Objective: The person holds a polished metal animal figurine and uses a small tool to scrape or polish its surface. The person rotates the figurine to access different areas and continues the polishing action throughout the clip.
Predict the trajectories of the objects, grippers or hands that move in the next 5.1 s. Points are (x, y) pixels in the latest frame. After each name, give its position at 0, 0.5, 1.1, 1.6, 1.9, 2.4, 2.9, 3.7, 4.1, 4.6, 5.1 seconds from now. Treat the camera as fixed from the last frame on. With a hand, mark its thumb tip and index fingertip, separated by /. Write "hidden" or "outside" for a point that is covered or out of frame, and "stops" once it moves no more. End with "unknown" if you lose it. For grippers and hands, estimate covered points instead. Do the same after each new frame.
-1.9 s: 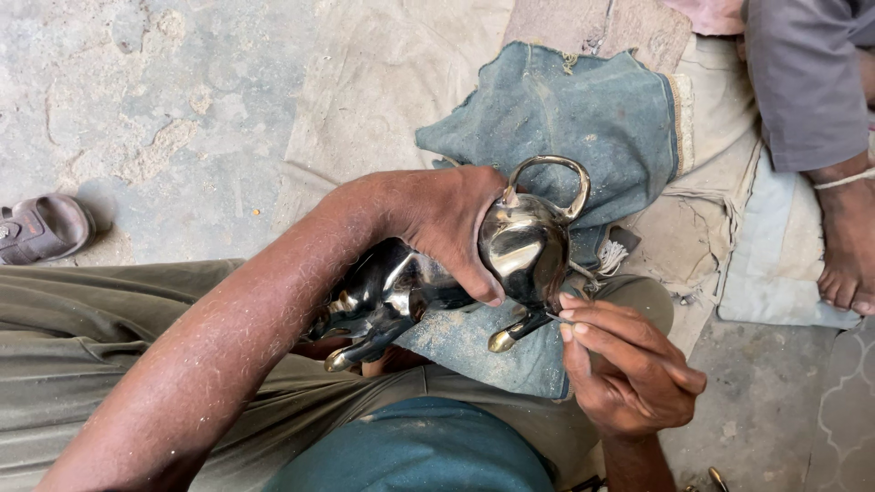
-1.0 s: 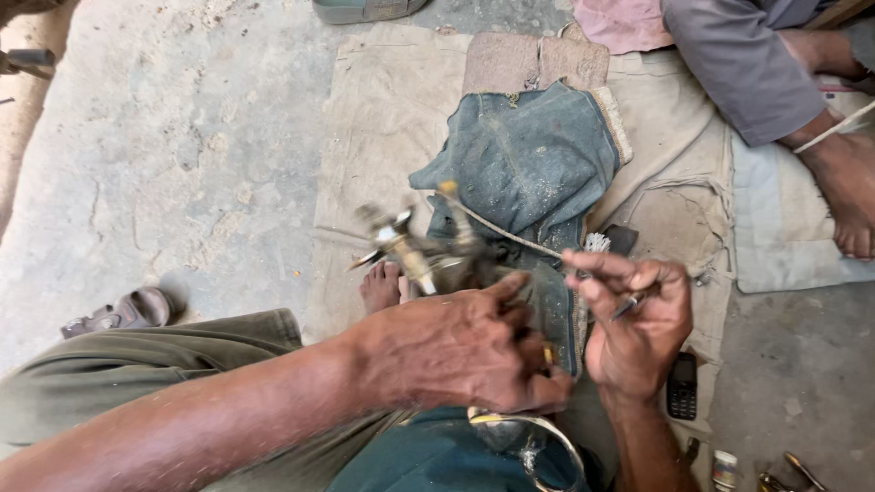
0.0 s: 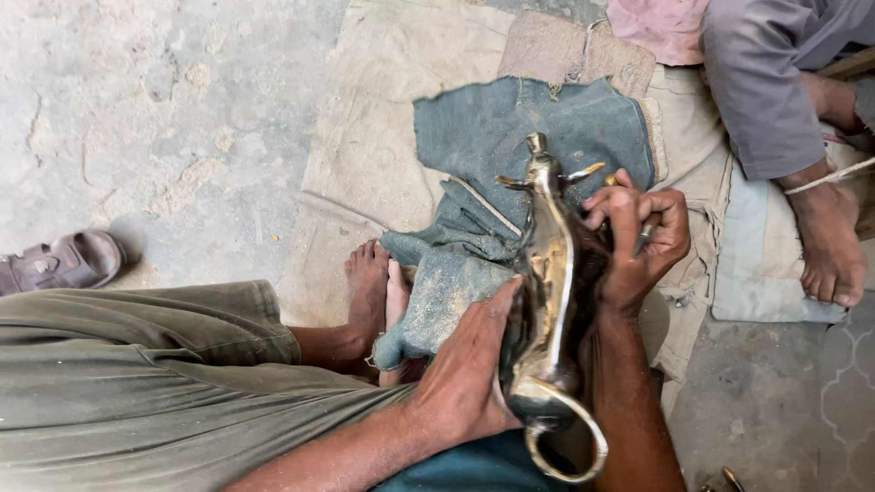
polished brass bull figurine: (554, 287) (578, 285) (529, 268) (538, 269) (539, 269) (530, 268) (524, 265) (520, 261) (516, 257) (520, 253) (524, 258)
small wooden-handled scraping tool: (645, 232) (699, 299) (581, 362) (604, 348) (598, 347) (591, 359) (564, 371) (553, 385) (548, 381) (557, 399) (556, 411)
left hand: (539, 420)/(509, 282) (518, 394)/(550, 276) (495, 383)/(499, 263) (501, 385)/(512, 263) (503, 388)/(515, 262) (494, 365)/(501, 256) (478, 364)/(490, 252) (475, 364)/(486, 245) (476, 361)/(483, 244) (478, 359)/(489, 238) (490, 360)/(491, 241)
right hand: (626, 194)/(635, 220) (674, 313)/(736, 269) (536, 357)/(559, 336) (546, 345)/(560, 323) (542, 347)/(557, 325) (537, 344)/(553, 332) (517, 350)/(531, 338) (507, 362)/(524, 355) (503, 358)/(519, 348) (501, 372)/(514, 364) (502, 390)/(512, 385)

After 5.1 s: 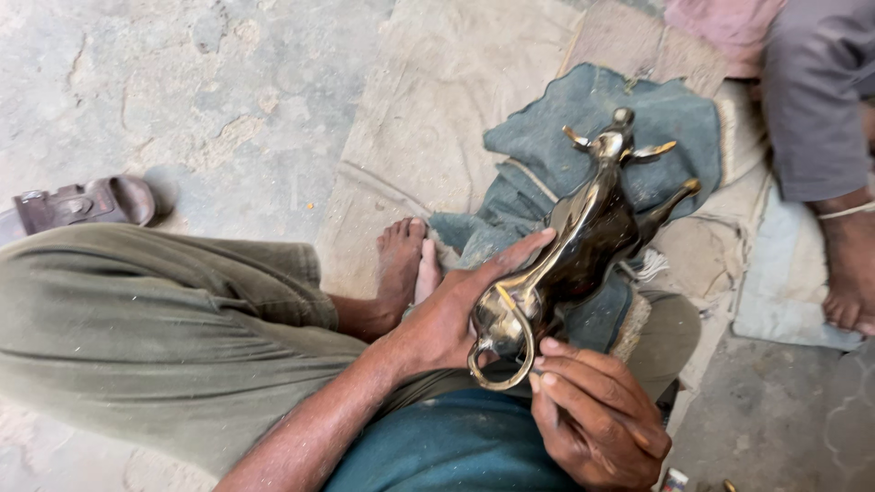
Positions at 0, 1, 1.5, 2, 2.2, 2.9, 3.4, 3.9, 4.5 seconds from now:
polished brass bull figurine: (574, 249) (606, 259) (610, 259) (612, 259) (613, 260) (614, 257) (615, 257) (621, 256) (612, 260)
small wooden-handled scraping tool: (595, 403) (685, 306) (683, 305) (693, 301) (691, 299) (672, 274) (674, 266) (696, 273) (680, 273)
left hand: (525, 348)/(543, 228) (561, 374)/(587, 252) (567, 366)/(593, 252) (567, 368)/(597, 254) (569, 366)/(598, 252) (559, 364)/(604, 255) (551, 366)/(601, 257) (536, 370)/(604, 260) (539, 370)/(593, 261)
right hand: (538, 378)/(553, 373) (609, 321)/(613, 299) (613, 329)/(609, 306) (616, 327)/(621, 303) (617, 325)/(619, 297) (613, 325)/(601, 300) (615, 325)/(600, 300) (620, 321)/(617, 303) (610, 324)/(607, 305)

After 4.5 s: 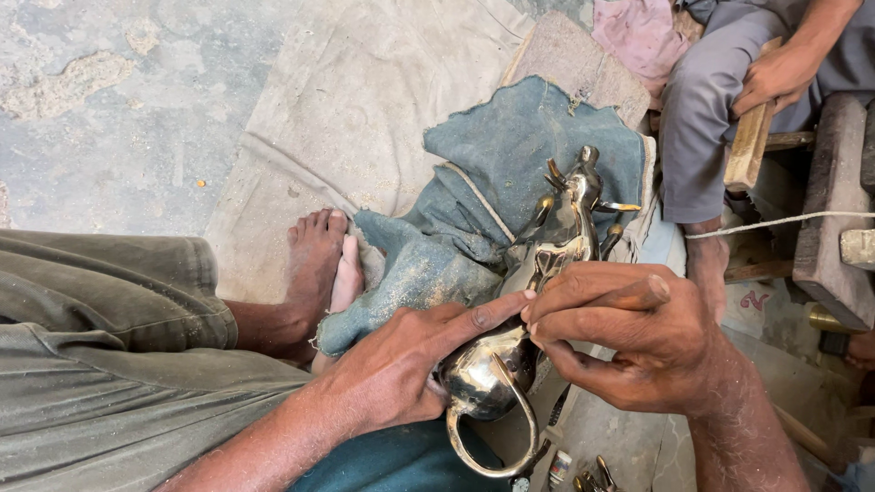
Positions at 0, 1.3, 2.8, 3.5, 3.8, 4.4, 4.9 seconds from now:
polished brass bull figurine: (543, 280) (528, 280) (518, 281) (545, 303) stops
small wooden-handled scraping tool: (608, 303) (598, 357) (566, 389) (628, 401) (617, 333) (618, 323) (694, 380)
left hand: (465, 387)/(527, 282) (481, 388)/(513, 268) (468, 366)/(492, 265) (456, 398)/(510, 283) (441, 399)/(501, 277) (456, 392)/(513, 277) (436, 388)/(501, 278)
right hand: (541, 348)/(542, 331) (537, 349)/(553, 337) (514, 372)/(535, 365) (585, 381)/(601, 380) (553, 359)/(567, 344) (549, 361)/(554, 346) (635, 389)/(661, 376)

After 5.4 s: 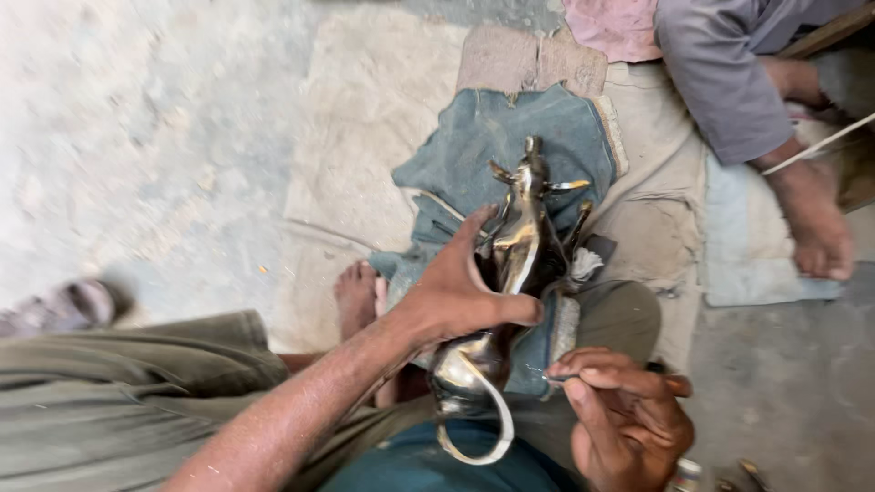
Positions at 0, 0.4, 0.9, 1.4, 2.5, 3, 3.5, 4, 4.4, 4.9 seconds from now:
polished brass bull figurine: (510, 280) (499, 267) (518, 264) (518, 263) (521, 258) (538, 286) (533, 270) (535, 261) stops
small wooden-handled scraping tool: (615, 381) (544, 355) (547, 370) (548, 369) (549, 394) (715, 295) (662, 247) (584, 300) (568, 301) (574, 293)
left hand: (527, 307)/(483, 212) (507, 278)/(503, 214) (530, 267)/(535, 211) (531, 265)/(538, 212) (533, 261)/(542, 218) (582, 273)/(583, 279) (482, 203)/(515, 235) (461, 217)/(518, 233) (490, 215)/(543, 230) (502, 210)/(555, 233)
right hand: (572, 379)/(586, 373) (494, 348)/(507, 332) (499, 353)/(506, 343) (499, 355)/(506, 346) (506, 387)/(511, 380) (674, 273)/(685, 268) (634, 231)/(645, 224) (535, 296)/(542, 286) (521, 285)/(527, 276) (526, 280)/(529, 270)

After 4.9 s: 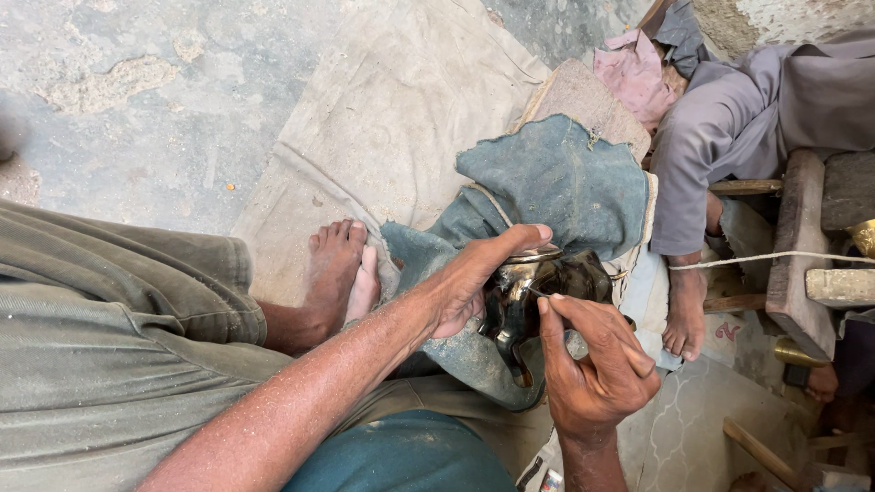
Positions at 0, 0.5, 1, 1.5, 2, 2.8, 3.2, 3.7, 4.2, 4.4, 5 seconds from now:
small wooden-handled scraping tool: (591, 328) (591, 332) (593, 343) (586, 362) (592, 340) (598, 332) (598, 337) (599, 352) (591, 367) (587, 372) (587, 385)
left hand: (538, 231)/(556, 265) (542, 230)/(557, 264) (544, 229)/(560, 264) (547, 230)/(560, 267) (534, 230)/(548, 263) (536, 230)/(552, 263) (541, 230)/(556, 266) (543, 230)/(555, 267) (541, 229)/(554, 266) (542, 230)/(552, 265) (550, 262)/(554, 251)
right hand: (543, 302)/(558, 296) (542, 308)/(557, 300) (542, 319)/(551, 316) (537, 336)/(547, 334) (546, 314)/(563, 309) (549, 303)/(568, 298) (547, 314)/(562, 306) (546, 328)/(561, 323) (543, 340)/(552, 338) (541, 344)/(550, 347) (543, 357)/(558, 356)

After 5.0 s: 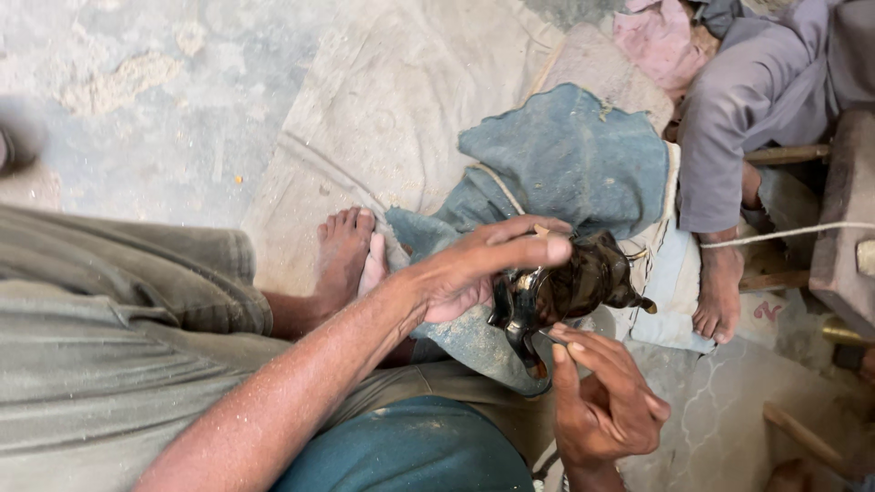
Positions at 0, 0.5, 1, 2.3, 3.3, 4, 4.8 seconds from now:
polished brass bull figurine: (563, 283) (565, 263) (571, 265) (573, 267) (515, 258) (524, 222) (517, 217)
small wooden-handled scraping tool: (604, 370) (590, 341) (598, 342) (605, 340) (639, 319) (708, 206) (535, 318)
left hand: (561, 243)/(569, 231) (576, 217)/(559, 219) (586, 218)/(569, 220) (596, 224)/(573, 228) (486, 207)/(467, 211) (453, 231)/(461, 199) (450, 239)/(438, 204)
right hand: (557, 342)/(572, 341) (541, 319)/(559, 310) (544, 305)/(564, 299) (551, 327)/(561, 313) (627, 304)/(640, 302) (693, 178)/(708, 171) (501, 301)/(516, 289)

